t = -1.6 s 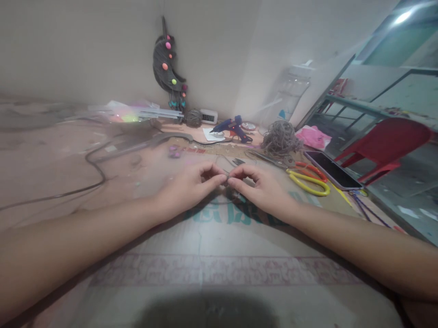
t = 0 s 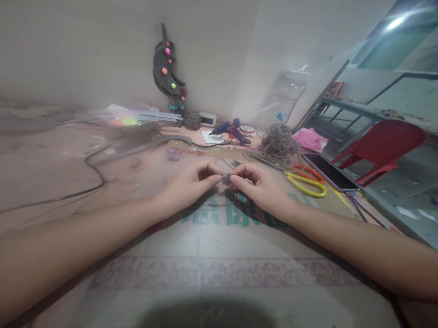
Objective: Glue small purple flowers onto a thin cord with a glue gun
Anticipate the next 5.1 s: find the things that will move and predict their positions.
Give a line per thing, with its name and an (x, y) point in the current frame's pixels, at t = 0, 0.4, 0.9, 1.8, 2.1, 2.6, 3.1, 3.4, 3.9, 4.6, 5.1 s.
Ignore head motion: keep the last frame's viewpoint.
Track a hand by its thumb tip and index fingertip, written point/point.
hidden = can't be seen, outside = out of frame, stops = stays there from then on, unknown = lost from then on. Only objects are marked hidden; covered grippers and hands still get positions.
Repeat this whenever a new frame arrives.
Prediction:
left hand: (223, 176)/(220, 181) (221, 170)/(216, 185) (223, 179)/(225, 170) (223, 176)/(217, 182) stops
right hand: (229, 177)/(232, 182) (230, 176)/(232, 181) (231, 174)/(232, 179) (241, 166)/(239, 159) (239, 165)/(238, 165) (242, 165)/(244, 176) (234, 171)/(238, 173) (237, 166)/(240, 178) (229, 175)/(233, 182) (237, 171)/(235, 164) (234, 170)/(234, 177)

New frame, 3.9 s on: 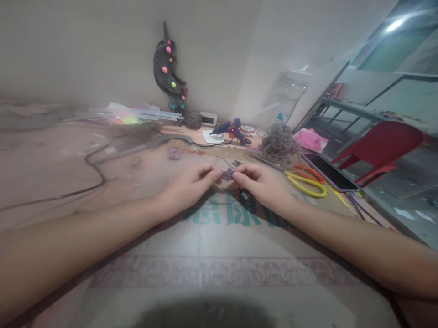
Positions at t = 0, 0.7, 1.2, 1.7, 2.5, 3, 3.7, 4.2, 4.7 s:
left hand: (224, 171)/(219, 184) (223, 173)/(218, 181) (224, 175)/(219, 182) (226, 175)/(223, 182) (225, 176)/(221, 185) (222, 172)/(218, 183) (224, 176)/(218, 180) (220, 173)/(224, 168) (224, 174)/(217, 181)
right hand: (230, 175)/(234, 181) (238, 171)/(236, 164) (235, 169)/(234, 177) (228, 180)/(231, 186) (230, 172)/(234, 181) (229, 174)/(233, 179) (226, 174)/(227, 176) (227, 174)/(229, 179) (232, 168)/(230, 179)

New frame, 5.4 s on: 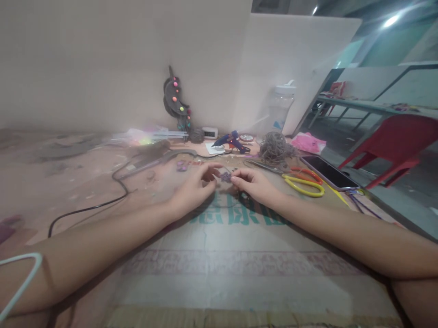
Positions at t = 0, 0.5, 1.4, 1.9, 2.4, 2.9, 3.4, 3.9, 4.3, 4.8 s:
small purple flower: (226, 178) (226, 184) (224, 185) (223, 183) (222, 180) (227, 181) (225, 176) (225, 174) (233, 190) (234, 190)
thin grey cord: (227, 169) (227, 172) (226, 173) (225, 194) (229, 184) (230, 190) (232, 183) (228, 186) (235, 198) (240, 195)
left hand: (218, 181)/(222, 169) (223, 183)/(228, 181) (224, 180)/(223, 184) (221, 180)/(222, 181) (222, 180)/(224, 177) (225, 182)/(225, 185) (223, 178)/(221, 184) (222, 176)/(222, 182) (228, 190)/(228, 196) (228, 190)/(228, 197)
right hand: (228, 181)/(232, 185) (228, 182)/(233, 189) (226, 182)/(230, 188) (228, 201)/(229, 206) (234, 181)/(231, 181) (232, 180)/(232, 184) (240, 167)/(243, 172) (238, 201)/(232, 194) (237, 200)/(239, 198) (246, 186)/(251, 187)

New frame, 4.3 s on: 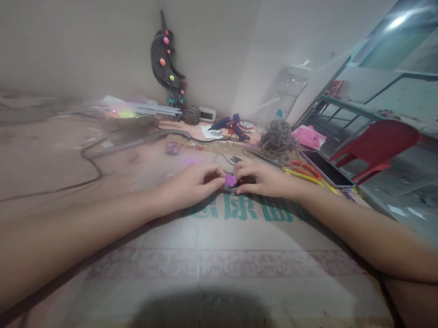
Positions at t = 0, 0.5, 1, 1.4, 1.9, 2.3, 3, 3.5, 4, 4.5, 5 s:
small purple flower: (231, 180) (231, 181) (231, 180) (230, 182) (223, 166) stops
thin grey cord: (231, 190) (238, 186) (240, 181) (242, 179) (239, 175) (240, 175) (241, 174) (239, 176) (239, 177) stops
left hand: (226, 180)/(224, 187) (225, 181)/(224, 187) (226, 181)/(224, 188) (226, 181)/(225, 189) (224, 167)/(218, 175) stops
right hand: (234, 192)/(235, 190) (245, 177)/(250, 179) (279, 155)/(287, 158) (297, 127)/(297, 133) (282, 189)/(291, 191) (279, 182)/(272, 183) (259, 176)/(258, 183) (265, 166)/(256, 173) (254, 150)/(258, 158) (226, 135)/(232, 133) (230, 132)/(234, 136)

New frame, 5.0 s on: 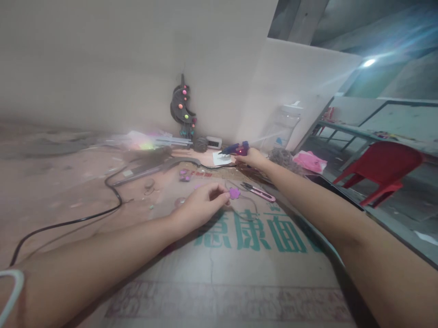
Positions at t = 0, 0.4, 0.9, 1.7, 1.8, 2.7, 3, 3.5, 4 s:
blue hot glue gun: (237, 149) (246, 138) (278, 174) (269, 196) stops
right hand: (235, 158)/(239, 161) (242, 147)/(240, 150) (266, 181)/(266, 188) (259, 202)/(263, 205) (259, 202)/(263, 206) (259, 202)/(262, 204) stops

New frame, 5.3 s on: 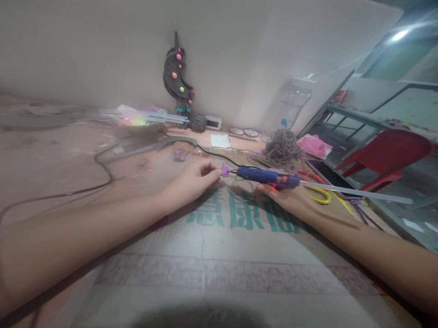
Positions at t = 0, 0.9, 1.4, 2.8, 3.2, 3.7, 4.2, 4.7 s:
thin grey cord: (236, 190) (243, 184) (247, 185) (231, 180) (226, 181) (227, 181) (228, 181) (234, 171)
blue hot glue gun: (267, 178) (281, 145) (237, 133) stops
left hand: (224, 172)/(217, 181) (224, 173)/(219, 181) (223, 174)/(218, 182) (226, 171)/(220, 178) (227, 170)/(223, 180) (231, 171)/(228, 180) (226, 171)/(220, 179) (227, 172)/(220, 181)
right hand: (256, 183)/(261, 187) (271, 150)/(264, 163) (237, 138)/(238, 139) (234, 176)/(235, 167) (226, 176)/(228, 179) (226, 176)/(229, 181) (222, 183)/(225, 184) (236, 175)/(237, 175)

